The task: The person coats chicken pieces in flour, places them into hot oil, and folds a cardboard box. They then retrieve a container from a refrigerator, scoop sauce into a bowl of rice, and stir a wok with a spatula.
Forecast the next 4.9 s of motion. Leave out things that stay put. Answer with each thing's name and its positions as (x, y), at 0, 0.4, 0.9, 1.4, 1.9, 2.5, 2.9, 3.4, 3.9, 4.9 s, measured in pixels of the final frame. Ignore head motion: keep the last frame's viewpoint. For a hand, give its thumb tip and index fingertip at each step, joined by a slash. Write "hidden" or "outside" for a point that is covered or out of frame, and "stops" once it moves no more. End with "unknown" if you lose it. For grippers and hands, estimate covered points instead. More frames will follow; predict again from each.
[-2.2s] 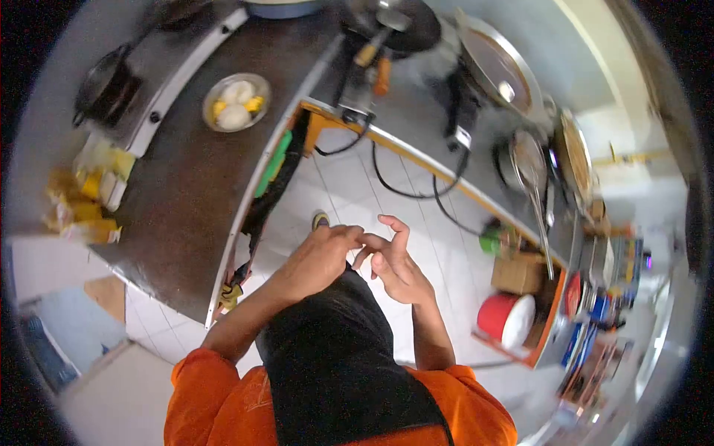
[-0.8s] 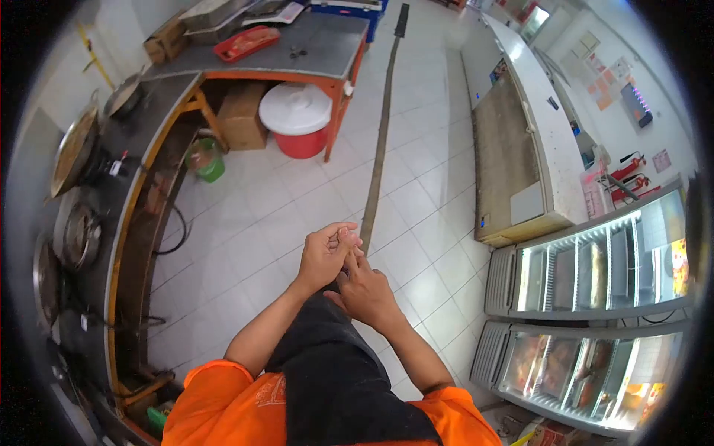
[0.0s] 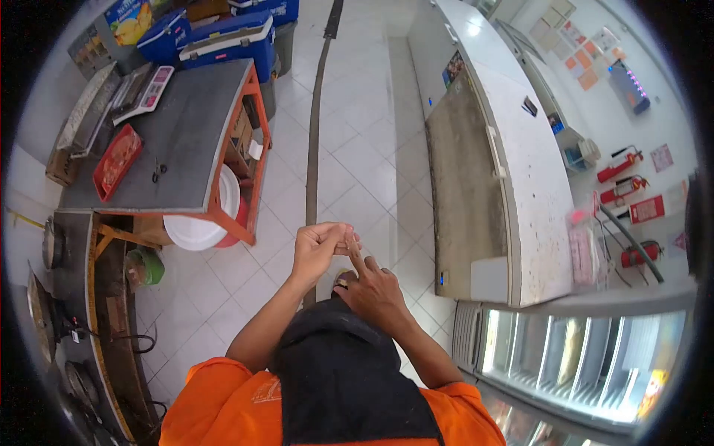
left hand: (342, 227)/(352, 231) (355, 107)/(358, 112) (350, 47)/(350, 55) outside outside/(358, 2) outside outside outside outside outside
right hand: (341, 292)/(358, 285) (354, 155)/(365, 148) (360, 61)/(366, 58) (366, 35)/(369, 40) outside/(354, 2) outside outside outside outside outside

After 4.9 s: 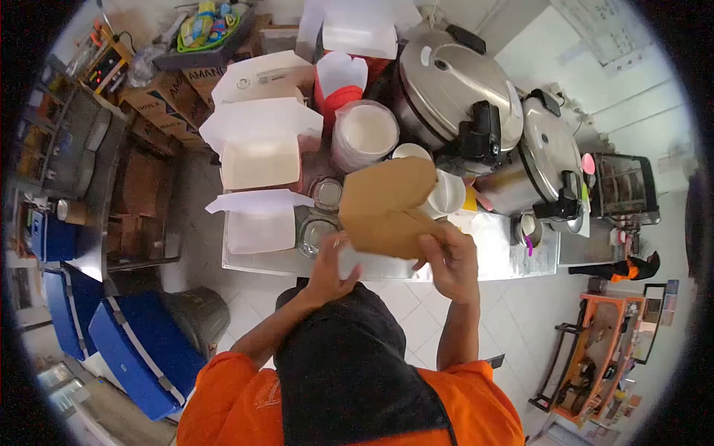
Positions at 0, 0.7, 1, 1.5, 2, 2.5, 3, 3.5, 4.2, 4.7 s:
brown cardboard takeaway boxes: (388, 209) (273, 334) (266, 388) outside outside outside (110, 432) (72, 389) hidden hidden
left hand: (357, 262)/(354, 245) (265, 333)/(272, 304) (236, 408)/(258, 382) outside outside outside (111, 439)/(112, 429) (70, 393)/(72, 386) unknown
right hand: (420, 245)/(417, 230) (293, 337)/(288, 333) (302, 417)/(286, 419) outside outside outside (97, 431)/(95, 431) (62, 383)/(61, 383) unknown

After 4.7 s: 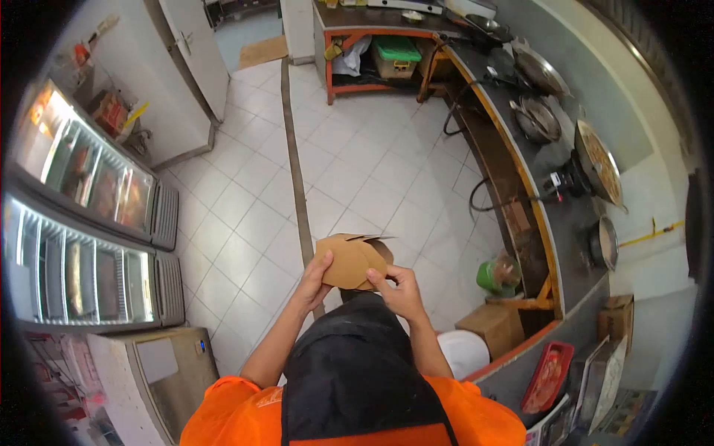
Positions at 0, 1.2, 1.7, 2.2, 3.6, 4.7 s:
brown cardboard takeaway boxes: (353, 261) (370, 27) (377, 5) (379, 3) hidden hidden
left hand: (327, 251)/(342, 248) (352, 20)/(361, 28) (354, 11)/(358, 18) (333, 59)/(335, 65) (273, 40)/(272, 44) (107, 201)/(113, 197)
right hand: (371, 274)/(366, 275) (384, 24)/(384, 30) (381, 4)/(383, 5) (377, 3)/(380, 3) (279, 29)/(275, 31) (125, 187)/(108, 196)

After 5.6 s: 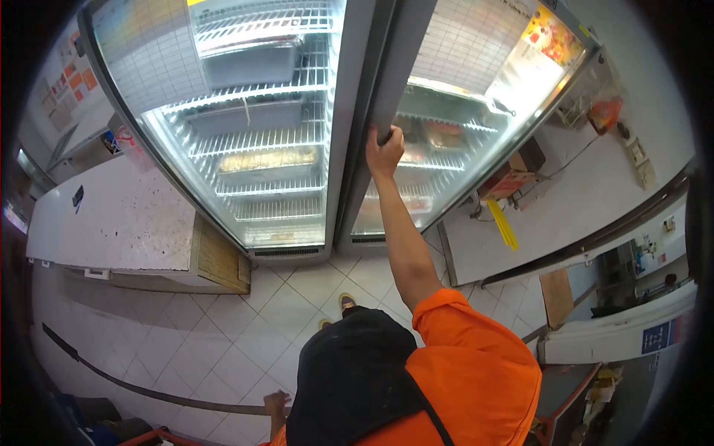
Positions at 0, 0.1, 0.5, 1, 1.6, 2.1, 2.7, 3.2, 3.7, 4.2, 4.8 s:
glass refrigerator door: (463, 123) (464, 127) (540, 188) (572, 214) (558, 203) (571, 211) (493, 168) (420, 155) stops
plastic-wrapped steel sauce container: hidden hidden (496, 112) (496, 112) (494, 113) (511, 142) (324, 256) (378, 292) (504, 402) (523, 437) outside
black-handled sauce spoon: hidden hidden hidden hidden hidden (510, 162) (330, 292) (374, 330) (485, 421) outside outside
left hand: (281, 387)/(282, 393) (291, 399)/(285, 401) (295, 339)/(297, 349) (481, 157)/(477, 162) (503, 100)/(499, 101) (497, 149)/(498, 151) (312, 282)/(316, 275) (359, 316)/(364, 313) (502, 395)/(501, 383) (532, 432)/(527, 431) (549, 445)/(547, 444)
right hand: (374, 130)/(384, 130) (374, 133)/(387, 131) (444, 258)/(478, 253) (550, 292)/(559, 296) (567, 288)/(571, 287) (563, 287)/(566, 290) (416, 228)/(441, 208) (408, 298)/(401, 297) (514, 415)/(509, 414) outside outside

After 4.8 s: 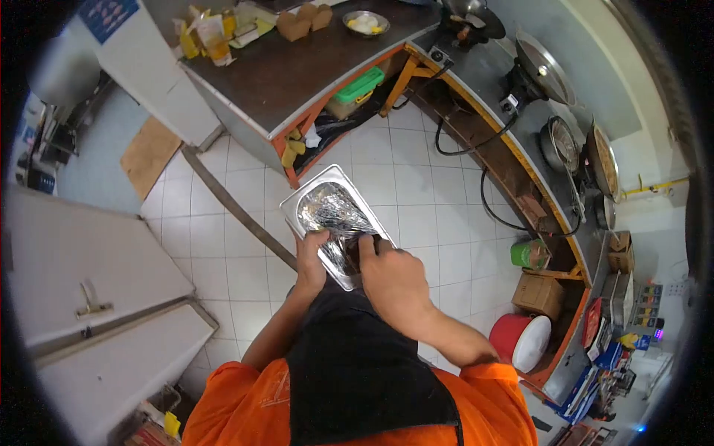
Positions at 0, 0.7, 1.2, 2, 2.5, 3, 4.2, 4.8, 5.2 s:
plastic-wrapped steel sauce container: (337, 226) (409, 103) (397, 67) (349, 11) (352, 6) (358, 14) (361, 32) (354, 40) (352, 43)
black-handled sauce spoon: (374, 241) (428, 108) (421, 73) hidden hidden hidden (373, 33) (387, 18) (387, 22)
left hand: (320, 238)/(318, 218) (401, 102)/(406, 103) (388, 66)/(386, 69) (356, 11)/(350, 16) (355, 7)/(348, 6) (364, 16)/(348, 12) (363, 24)/(343, 17) (340, 17)/(325, 31) (340, 20)/(327, 35)
right hand: (372, 264)/(374, 246) (443, 122)/(442, 122) (421, 81)/(420, 75) (365, 5)/outside outside (384, 15)/(371, 9) (385, 32)/(384, 36) (393, 16)/(390, 22) (396, 20)/(393, 24)

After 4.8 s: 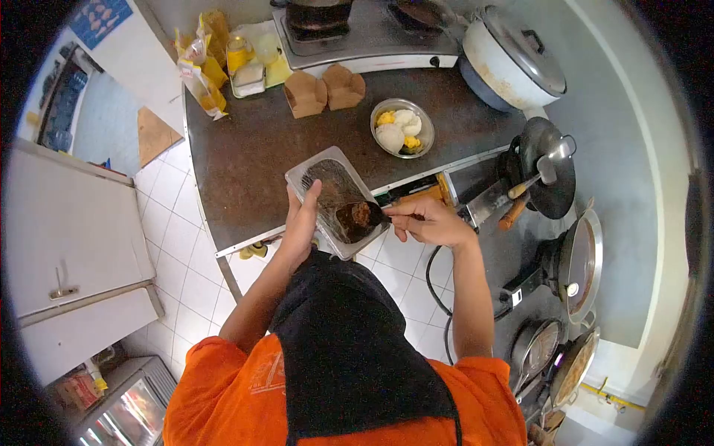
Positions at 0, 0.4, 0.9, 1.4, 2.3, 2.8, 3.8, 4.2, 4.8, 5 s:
plastic-wrapped steel sauce container: (337, 203) (336, 203) (316, 190) (308, 178) (312, 172) stops
black-handled sauce spoon: (385, 216) (383, 222) (359, 193) (335, 198) hidden hidden hidden hidden hidden hidden
long metal spatula with wooden grip: (534, 180) (534, 180) (534, 180) (534, 180) (568, 214) (565, 203) (543, 198) (535, 218) (533, 211) (532, 209)
left hand: (315, 182)/(302, 174) (315, 185)/(304, 179) (304, 188)/(294, 182) (326, 198)/(317, 181) (450, 194)/(451, 204) (515, 216)/(508, 220) (454, 226)/(446, 224) (453, 227)/(441, 226) (454, 217)/(451, 230) (453, 216)/(452, 228)
right hand: (395, 222)/(387, 225) (395, 231)/(392, 225) (406, 228)/(417, 219) (502, 237)/(487, 239) (602, 230)/(607, 234) (595, 227)/(598, 233) (532, 238)/(526, 255) (512, 252)/(505, 266) stops

